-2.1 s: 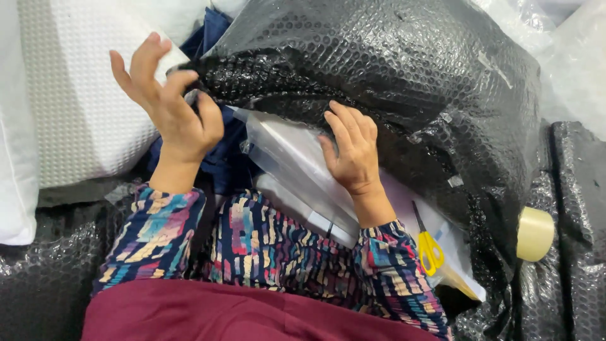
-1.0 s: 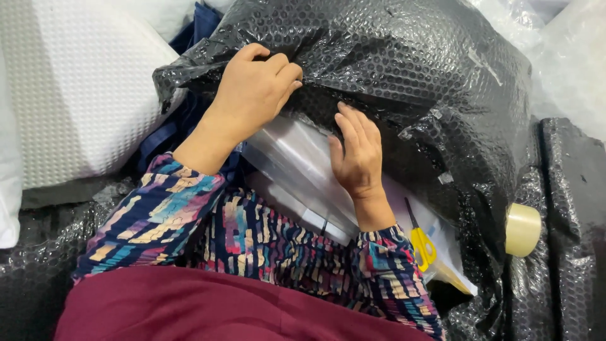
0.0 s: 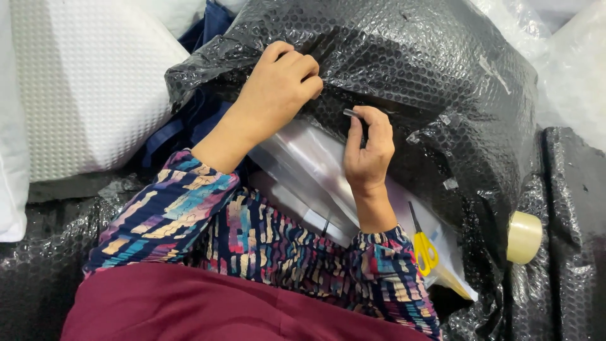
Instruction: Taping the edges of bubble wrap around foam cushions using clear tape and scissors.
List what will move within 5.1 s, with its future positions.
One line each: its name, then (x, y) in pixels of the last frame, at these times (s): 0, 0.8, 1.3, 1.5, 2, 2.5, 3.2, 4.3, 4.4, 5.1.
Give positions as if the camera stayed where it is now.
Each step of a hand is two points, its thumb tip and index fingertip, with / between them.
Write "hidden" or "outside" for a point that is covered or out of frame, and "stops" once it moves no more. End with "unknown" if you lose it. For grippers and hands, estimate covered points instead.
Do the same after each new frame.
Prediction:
small strip of clear tape: (351, 113) (349, 90) (340, 84) (339, 98) (339, 87) (336, 81) (332, 84) (330, 88) (331, 87) (347, 104)
left hand: (315, 87)/(310, 89) (316, 89)/(320, 82) (316, 88)/(321, 81) (316, 84)/(319, 78) (313, 86)/(319, 79) (315, 86)/(315, 84) (313, 82)/(309, 83) (309, 80)/(317, 66) (306, 78)/(313, 66) (318, 87)/(317, 84)
right hand: (355, 122)/(354, 110) (353, 102)/(353, 94) (350, 96)/(348, 89) (348, 108)/(342, 99) (347, 105)/(345, 92) (341, 103)/(338, 89) (325, 114)/(329, 89) (328, 110)/(339, 90) (329, 97)/(342, 81) (357, 112)/(355, 108)

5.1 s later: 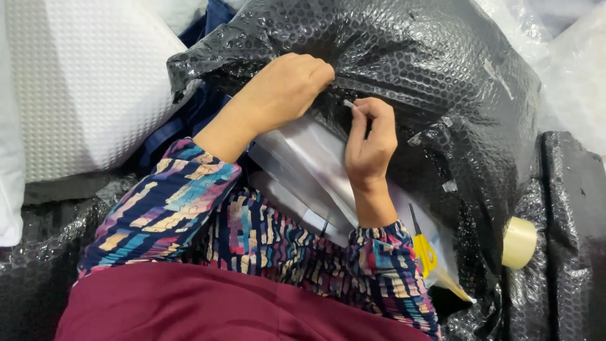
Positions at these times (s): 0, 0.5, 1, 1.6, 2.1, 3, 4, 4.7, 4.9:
roll of clear tape: (519, 242) (519, 242) (519, 242) (519, 242) (519, 242) (519, 242) (519, 242) (519, 242) (511, 228)
cushion in black bubble wrap: (398, 81) (392, 79) (389, 78) (385, 79) (388, 78) (388, 76) (392, 73) (392, 76) (394, 80)
small strip of clear tape: (348, 103) (342, 93) (339, 80) (332, 82) (331, 84) (333, 84) (349, 84) (353, 84) (355, 84)
left hand: (320, 86)/(319, 83) (315, 75)/(323, 75) (317, 75)/(322, 81) (327, 82)/(325, 71) (329, 87)/(324, 81) (325, 88)/(321, 79) (324, 86)/(330, 83) (325, 96)/(334, 79) (325, 98)/(336, 80)
right hand: (358, 111)/(357, 108) (347, 99)/(350, 97) (349, 84)/(353, 82) (343, 87)/(363, 76) (344, 84)/(359, 86) (345, 86)/(359, 77) (363, 90)/(362, 79) (528, 205)/(544, 196) (519, 223)/(531, 221)

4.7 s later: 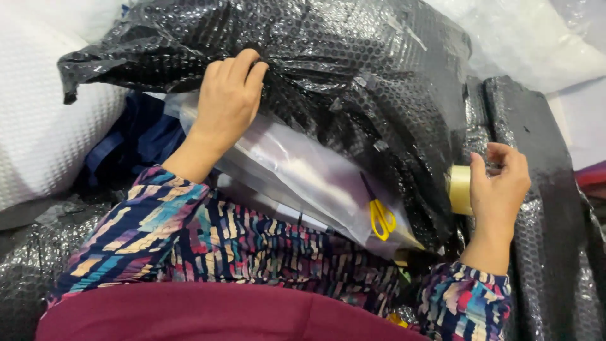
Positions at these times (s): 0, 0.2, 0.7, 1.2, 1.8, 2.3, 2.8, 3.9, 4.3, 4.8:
roll of clear tape: (462, 189) (461, 184) (494, 178) (372, 188) (338, 167) stops
cushion in black bubble wrap: (317, 49) (325, 54) (335, 59) (338, 75) stops
left hand: (257, 80)/(262, 61) (259, 82)/(265, 62) (260, 91)/(267, 67) (353, 219)/(351, 175) (321, 195)/(323, 164) (320, 199)/(323, 167) (321, 191)/(328, 170) (324, 197)/(329, 175) stops
right hand: (475, 159)/(488, 148) (472, 176)/(483, 173) (494, 192)/(506, 177) (379, 210)/(386, 192) (330, 187)/(343, 170) (331, 176)/(331, 174) (338, 183)/(340, 167) (333, 187)/(339, 178) (336, 187)/(343, 180) (338, 185)/(344, 178)

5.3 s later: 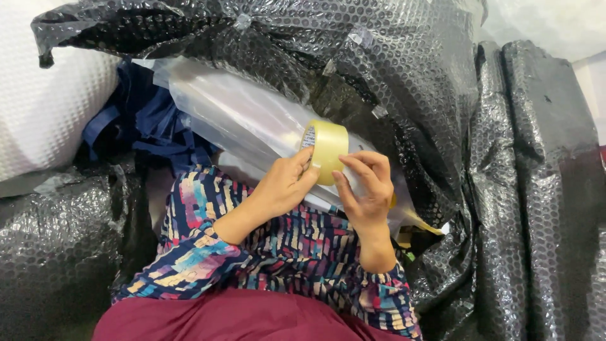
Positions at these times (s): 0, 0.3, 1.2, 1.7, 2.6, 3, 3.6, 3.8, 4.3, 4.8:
left hand: (318, 165)/(325, 155) (318, 159)/(324, 156) (326, 172)/(331, 156) (323, 158)/(325, 151) (316, 147)/(324, 148) (315, 144)/(322, 144) (328, 157)/(329, 151) (330, 158)/(330, 151) (328, 168)/(334, 153) (324, 166)/(332, 152)
right hand: (331, 170)/(340, 154) (327, 166)/(331, 160) (341, 158)/(334, 153) (346, 169)/(375, 147) (338, 165)/(341, 149) (330, 156)/(337, 144) (334, 165)/(344, 154) (345, 158)/(346, 152) (343, 163)/(343, 162) (355, 151)/(344, 151)

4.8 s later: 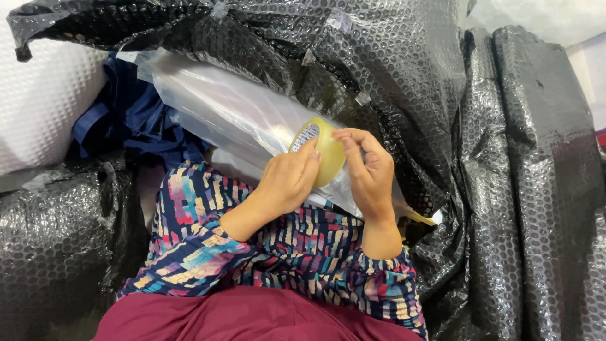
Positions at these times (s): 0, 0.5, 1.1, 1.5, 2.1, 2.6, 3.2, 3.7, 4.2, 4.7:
left hand: (314, 155)/(322, 142) (304, 154)/(319, 149) (310, 161)/(315, 153) (314, 159)/(315, 150) (305, 163)/(316, 141) (302, 159)/(314, 139) (303, 154)/(316, 147) (305, 154)/(318, 149) (304, 152)/(315, 139) (307, 150)/(319, 147)
right hand: (344, 139)/(334, 140) (326, 159)/(344, 128) (317, 163)/(324, 144) (316, 161)/(325, 143) (321, 163)/(322, 147) (322, 158)/(324, 148) (316, 161)/(323, 149) (315, 158)/(327, 153) (333, 151)/(344, 126) (323, 147)/(325, 151)

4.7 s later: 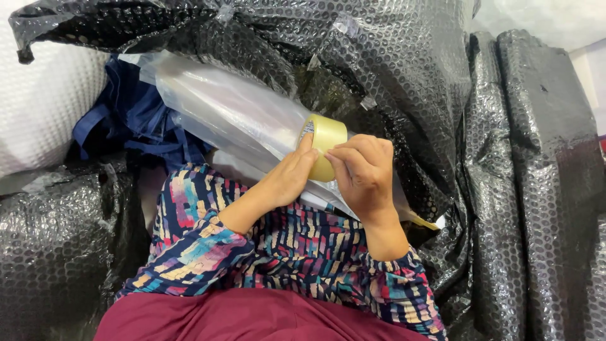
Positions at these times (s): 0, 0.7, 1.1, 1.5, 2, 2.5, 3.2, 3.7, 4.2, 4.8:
left hand: (309, 151)/(321, 148) (318, 149)/(321, 155) (319, 154)/(322, 149) (320, 156)/(324, 133) (316, 150)/(323, 131) (318, 162)/(323, 132) (319, 164)/(323, 133) (319, 166)/(322, 137) (322, 165)/(320, 144) (324, 170)/(320, 148)
right hand: (325, 148)/(328, 153) (323, 149)/(324, 150) (333, 144)/(329, 145) (334, 149)/(341, 131) (330, 152)/(333, 152) (331, 159)/(334, 156) (333, 154)/(335, 155) (346, 157)/(346, 139) (332, 162)/(336, 153) (339, 152)/(338, 156)

